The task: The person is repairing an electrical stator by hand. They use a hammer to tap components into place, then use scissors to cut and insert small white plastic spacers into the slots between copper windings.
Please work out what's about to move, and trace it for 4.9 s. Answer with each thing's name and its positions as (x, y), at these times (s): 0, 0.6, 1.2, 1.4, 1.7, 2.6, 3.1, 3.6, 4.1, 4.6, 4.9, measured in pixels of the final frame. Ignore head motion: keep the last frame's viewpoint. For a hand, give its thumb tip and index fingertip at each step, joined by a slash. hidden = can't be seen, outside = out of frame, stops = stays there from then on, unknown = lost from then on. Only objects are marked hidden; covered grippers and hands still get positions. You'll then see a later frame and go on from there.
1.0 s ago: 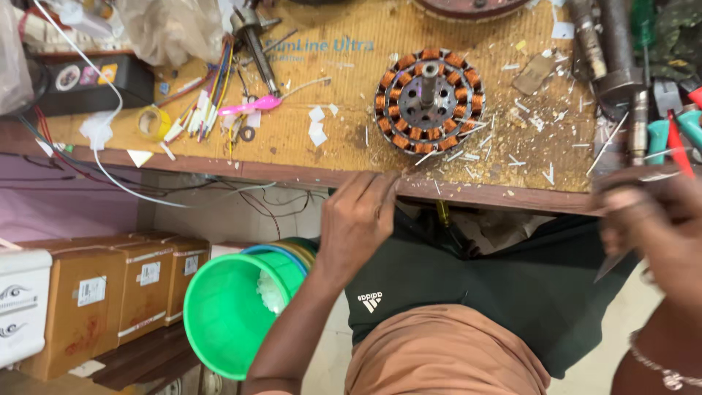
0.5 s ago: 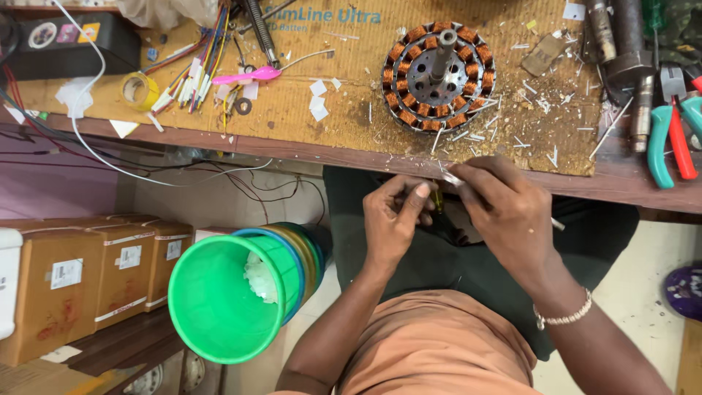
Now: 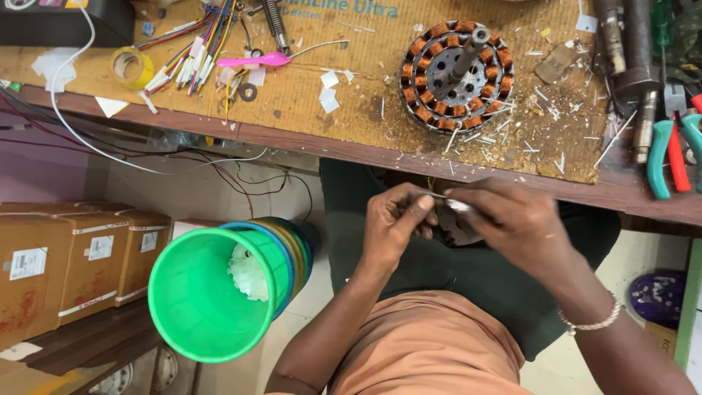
small metal scissors: (452, 203) (535, 214) (481, 183) (456, 196) (453, 196) (466, 215) (518, 227) (550, 222) (516, 186) (474, 176) (525, 205)
left hand: (430, 197)/(437, 204) (388, 162)/(401, 141) (425, 192)/(435, 204) (422, 190)/(433, 204) (425, 191)/(437, 208) (405, 201)/(410, 210) (446, 103)/(471, 91) (471, 184)/(479, 164) (455, 181)/(461, 192) (447, 183)/(448, 197) (455, 183)/(470, 154)
right hand: (464, 208)/(458, 188) (511, 218)/(512, 204) (479, 187)/(477, 173) (466, 194)/(461, 177) (465, 198)/(459, 180) (462, 227)/(465, 214) (509, 235)/(505, 227) (537, 225)/(532, 220) (525, 188)/(519, 166) (488, 182)/(479, 159) (518, 205)/(516, 185)

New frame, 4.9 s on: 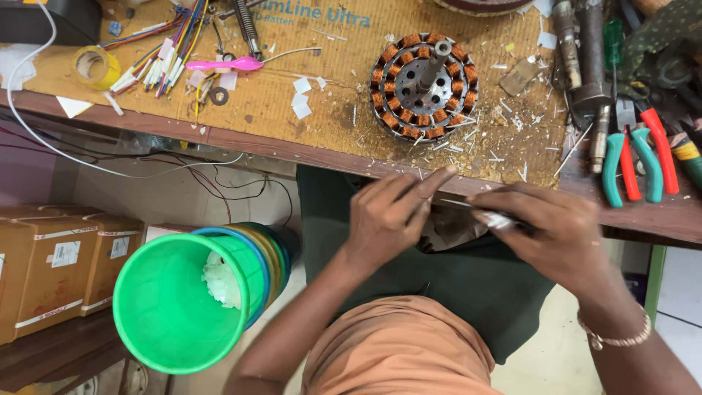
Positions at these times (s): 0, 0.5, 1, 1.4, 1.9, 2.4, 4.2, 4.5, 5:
small metal scissors: (489, 216) (563, 218) (557, 227) (463, 164) (427, 190) (419, 193) hidden hidden (287, 159)
left hand: (424, 194)/(436, 167) (402, 124)/(419, 97) (391, 111)/(404, 100) (396, 151)/(402, 168) (389, 170)/(396, 188) (390, 178)/(400, 194) (551, 394)/(557, 383) (512, 367)/(516, 348) (117, 73)/(105, 58)
right hand: (482, 217)/(480, 197) (536, 221)/(541, 203) (535, 222)/(533, 218) (446, 172)/(448, 159) (424, 189)/(434, 180) (426, 192)/(428, 176) (576, 176)/(563, 179) (556, 186)/(548, 186) (264, 160)/(267, 147)

